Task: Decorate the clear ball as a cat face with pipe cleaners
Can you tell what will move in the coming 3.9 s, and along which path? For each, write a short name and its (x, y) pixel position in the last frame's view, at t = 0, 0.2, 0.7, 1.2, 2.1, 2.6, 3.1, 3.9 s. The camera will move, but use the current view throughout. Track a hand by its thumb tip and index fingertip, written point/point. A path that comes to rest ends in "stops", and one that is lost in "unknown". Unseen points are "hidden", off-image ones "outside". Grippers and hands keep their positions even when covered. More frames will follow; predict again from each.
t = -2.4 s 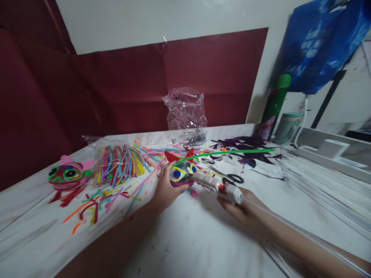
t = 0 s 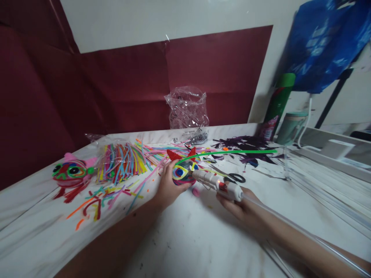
pipe-cleaner cat ball with red ears and green stem: (184, 171) (184, 172) (185, 172) (185, 172) (185, 172) (185, 172) (184, 171) (176, 168)
white hot glue gun: (218, 184) (218, 184) (219, 184) (219, 183) (220, 181) (220, 182) (221, 184) (244, 171)
left hand: (189, 182)/(179, 161) (189, 182)/(179, 161) (190, 182)/(179, 161) (190, 183)/(180, 161) (189, 183)/(179, 161) (189, 183)/(178, 161) (189, 183)/(179, 161) (180, 174)/(167, 159)
right hand: (221, 195)/(224, 202) (220, 196)/(224, 203) (221, 195)/(223, 201) (221, 195)/(224, 202) (222, 194)/(222, 198) (222, 195)/(224, 201) (222, 196)/(224, 203) (244, 168)/(248, 178)

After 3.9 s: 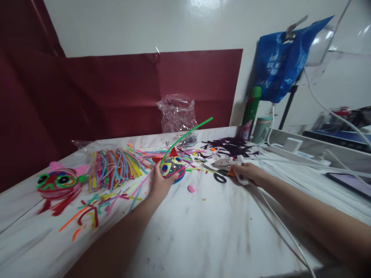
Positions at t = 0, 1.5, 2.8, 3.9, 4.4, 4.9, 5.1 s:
pipe-cleaner cat ball with red ears and green stem: (173, 169) (179, 172) (179, 171) (177, 172) (177, 172) stops
small pink nose piece: (191, 188) (183, 171) (183, 172) (181, 172) (179, 171) (181, 173) (181, 174)
left hand: (176, 174)/(163, 161) (182, 181)/(171, 163) (183, 181)/(174, 163) (180, 174)/(171, 162) (179, 174)/(169, 163) (180, 178)/(171, 164) (179, 177)/(172, 164)
right hand: (230, 164)/(234, 173) (180, 169)/(187, 174) (184, 172)/(183, 174) (186, 172)/(180, 172) (182, 170)/(183, 164) (181, 172)/(185, 167) (181, 172)/(183, 167)

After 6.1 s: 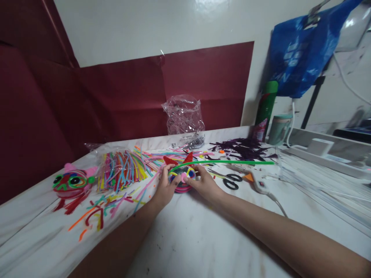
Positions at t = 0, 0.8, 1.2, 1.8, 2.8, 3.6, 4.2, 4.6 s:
left hand: (178, 175)/(174, 167) (180, 175)/(174, 163) (182, 175)/(175, 164) (177, 175)/(176, 164) (179, 177)/(174, 162) (184, 178)/(176, 165) (184, 180)/(178, 166) (185, 181)/(179, 165)
right hand: (184, 178)/(189, 170) (187, 174)/(188, 169) (183, 178)/(185, 172) (184, 178)/(186, 173) (183, 182)/(186, 174) (187, 176)/(187, 169) (188, 178)/(183, 174) (189, 178)/(183, 179)

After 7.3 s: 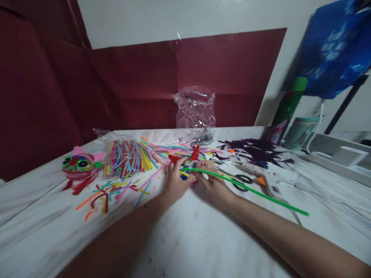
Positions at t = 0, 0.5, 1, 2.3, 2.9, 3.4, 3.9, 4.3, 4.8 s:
small pink nose piece: (194, 176) (192, 173) (189, 172) (187, 169) (185, 173) (176, 171) (174, 172) (173, 170) (172, 169)
left hand: (190, 176)/(186, 158) (189, 172)/(184, 156) (183, 169)/(172, 152) (185, 170)/(178, 158) (188, 173)/(177, 159) (180, 169)/(174, 157) unknown
right hand: (196, 171)/(193, 174) (200, 170)/(192, 168) (192, 178)/(193, 162) (192, 180)/(197, 163) (192, 183)/(194, 168) (194, 177)/(197, 163) (199, 173)/(196, 167) (201, 170)/(197, 167) (197, 171)/(198, 166)

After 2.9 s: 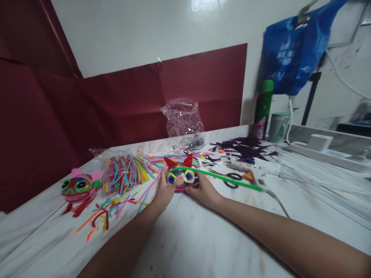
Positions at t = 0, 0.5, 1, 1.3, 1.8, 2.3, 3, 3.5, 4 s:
small pink nose piece: (180, 180) (170, 179) (168, 180) (167, 179) (166, 178) (167, 178) (182, 183) (188, 185) (191, 184)
left hand: (181, 179)/(171, 168) (173, 177)/(168, 166) unknown
right hand: (187, 188)/(188, 174) (187, 182)/(189, 169) (191, 177)/(188, 173) (192, 174)/(189, 172) (188, 176)/(190, 171) (191, 169)/(190, 170) (183, 185)/(185, 169) unknown

